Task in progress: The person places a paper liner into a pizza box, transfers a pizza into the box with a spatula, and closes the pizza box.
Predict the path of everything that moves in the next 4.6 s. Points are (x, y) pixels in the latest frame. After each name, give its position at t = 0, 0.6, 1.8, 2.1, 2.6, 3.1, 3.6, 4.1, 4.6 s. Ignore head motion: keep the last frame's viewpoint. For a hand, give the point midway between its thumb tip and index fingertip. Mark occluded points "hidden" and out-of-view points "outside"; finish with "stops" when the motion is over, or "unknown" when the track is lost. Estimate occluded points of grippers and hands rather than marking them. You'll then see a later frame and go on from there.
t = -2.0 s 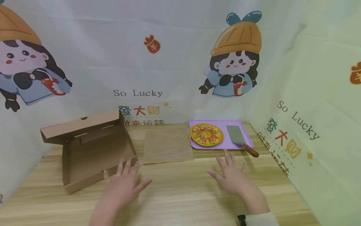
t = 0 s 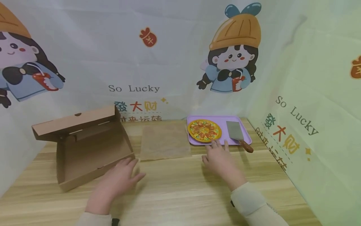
brown paper liner: (165, 141) (165, 141) (168, 147) (168, 153) (169, 156) (170, 160) (169, 159) (168, 158) (152, 157)
left hand: (141, 162) (151, 157) (147, 150) (144, 154) (142, 159) (142, 168) (144, 167) (142, 165) (126, 165)
right hand: (199, 148) (180, 155) (176, 171) (180, 177) (184, 179) (189, 181) stops

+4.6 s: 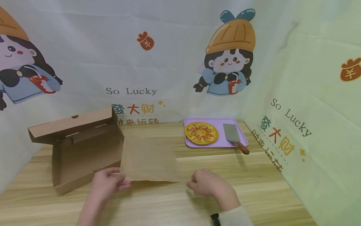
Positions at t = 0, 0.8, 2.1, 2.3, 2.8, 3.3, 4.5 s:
brown paper liner: (149, 159) (114, 153) (92, 155) stops
left hand: (123, 168) (88, 167) (69, 164) (72, 164) (68, 162) (78, 151) (142, 159)
right hand: (186, 182) (189, 171) (189, 171) unknown

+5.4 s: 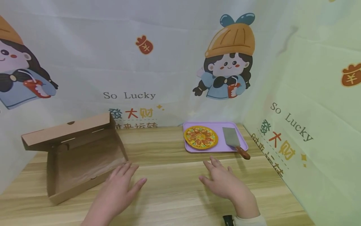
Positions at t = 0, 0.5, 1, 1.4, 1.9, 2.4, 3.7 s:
left hand: (142, 168) (141, 168) (135, 171) (112, 174) (74, 180) (57, 178) (72, 181)
right hand: (196, 165) (197, 165) (201, 157) (216, 144) (232, 138) (238, 141) (233, 150)

